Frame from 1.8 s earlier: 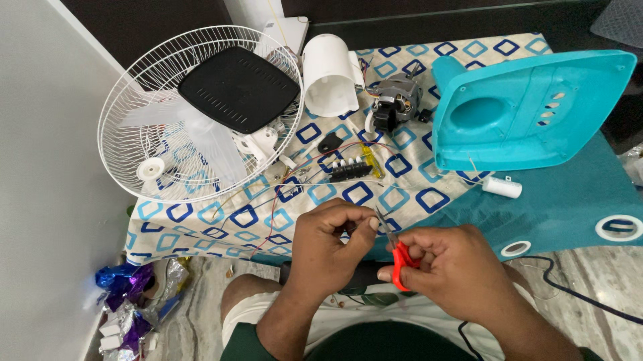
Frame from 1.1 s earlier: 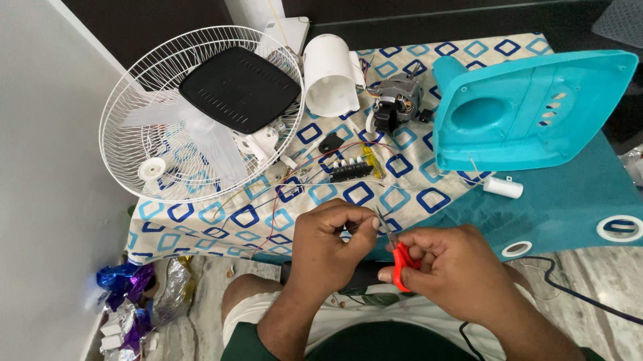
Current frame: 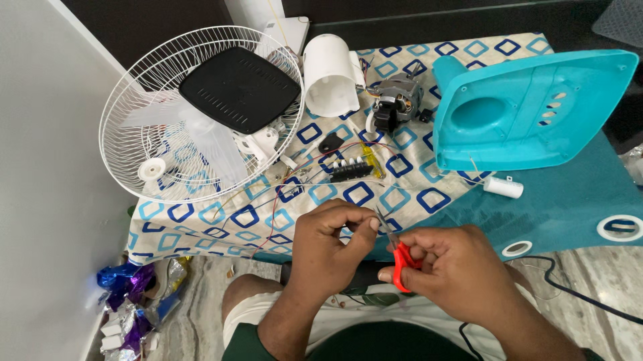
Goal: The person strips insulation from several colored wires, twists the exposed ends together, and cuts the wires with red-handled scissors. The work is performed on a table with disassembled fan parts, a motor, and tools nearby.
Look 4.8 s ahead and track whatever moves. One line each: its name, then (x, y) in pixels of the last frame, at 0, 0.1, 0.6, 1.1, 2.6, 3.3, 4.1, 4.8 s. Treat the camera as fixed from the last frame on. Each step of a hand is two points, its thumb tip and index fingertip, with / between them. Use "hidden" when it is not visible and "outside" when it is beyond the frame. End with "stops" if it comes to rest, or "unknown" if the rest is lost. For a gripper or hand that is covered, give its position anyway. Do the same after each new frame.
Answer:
red-handled scissors: (397, 249) (397, 249) (413, 230) (434, 209) (418, 189) (404, 183) (398, 188) (397, 188)
thin black wire: (378, 220) (378, 220) (380, 220) (388, 226) (383, 216) (404, 226) (386, 212) (377, 226)
left hand: (373, 224)/(375, 220) (375, 224)/(374, 221) (375, 224)/(374, 225) (387, 230)/(383, 232) (377, 220)/(386, 224) (400, 231)/(408, 230) (384, 216)/(391, 222) (370, 228)/(378, 233)
right hand: (392, 271)/(387, 250) (385, 273)/(384, 253) (395, 244)/(392, 226) (407, 219)/(418, 205) (413, 203)/(428, 194) (400, 197)/(412, 196) (405, 197)/(405, 191) (388, 225)/(383, 217)

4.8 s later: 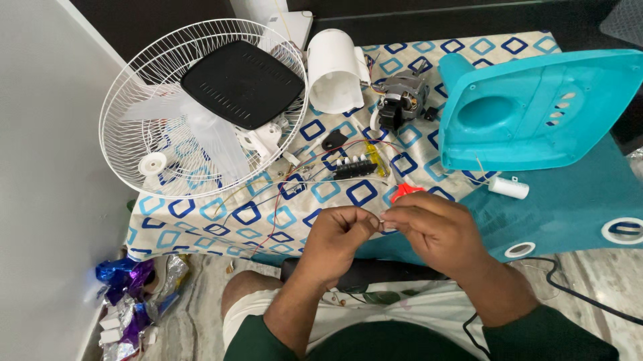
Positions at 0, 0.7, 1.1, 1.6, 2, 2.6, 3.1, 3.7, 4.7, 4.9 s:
thin black wire: (380, 222) (374, 220) (383, 227) (382, 233) (387, 225) (384, 223) (394, 231) (391, 226) stops
left hand: (373, 224)/(381, 229) (365, 218)/(372, 225) (372, 228)/(378, 232) (374, 232)/(378, 241) (384, 230)/(385, 229) (376, 227)/(380, 232) (392, 234)/(393, 240) stops
right hand: (392, 221)/(387, 213) (400, 210)/(396, 200) (393, 222)/(400, 215) (396, 232)/(393, 227) (390, 221)/(400, 220) (408, 226)/(401, 203) (393, 225)/(407, 226) (412, 232)/(405, 214) (399, 224)/(400, 216) (396, 220)/(404, 223)

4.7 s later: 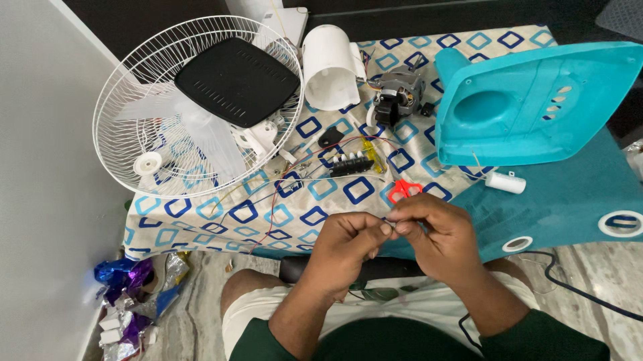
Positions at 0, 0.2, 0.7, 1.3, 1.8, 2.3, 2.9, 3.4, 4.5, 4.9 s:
thin black wire: (388, 223) (389, 222) (382, 220) (384, 219) (380, 220) (383, 223) (382, 222) (384, 223) (395, 231) (422, 207)
left hand: (386, 228)/(392, 238) (388, 228)/(392, 236) (379, 222)/(378, 221) (382, 225)/(381, 223) (378, 224)/(376, 220) (380, 227)/(378, 226) (381, 226)/(380, 230) (379, 225)/(379, 231) (391, 232)/(400, 238) (384, 243)/(389, 242)
right hand: (397, 222)/(397, 214) (394, 218)/(402, 220) (410, 191)/(407, 226) (393, 221)/(399, 217) (410, 201)/(400, 227) (393, 216)/(401, 215) (391, 222)/(393, 215) (396, 224)/(398, 210) (387, 210)/(377, 213) (458, 166)/(444, 166)

